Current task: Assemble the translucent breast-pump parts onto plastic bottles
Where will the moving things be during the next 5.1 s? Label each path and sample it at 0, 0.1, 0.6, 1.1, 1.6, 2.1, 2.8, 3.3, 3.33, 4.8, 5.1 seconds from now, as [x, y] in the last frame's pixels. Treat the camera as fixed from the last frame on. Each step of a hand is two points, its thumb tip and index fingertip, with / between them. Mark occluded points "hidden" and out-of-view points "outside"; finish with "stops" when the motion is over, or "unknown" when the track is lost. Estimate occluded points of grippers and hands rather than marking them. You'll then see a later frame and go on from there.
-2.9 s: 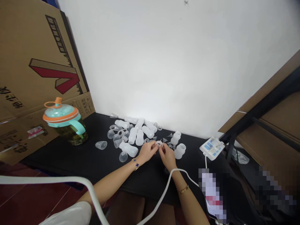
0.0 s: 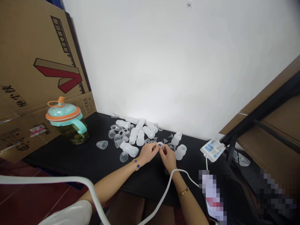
left hand: [158, 146]/[155, 152] [159, 146]/[156, 152] [158, 146]/[155, 152] [159, 145]/[161, 141] stops

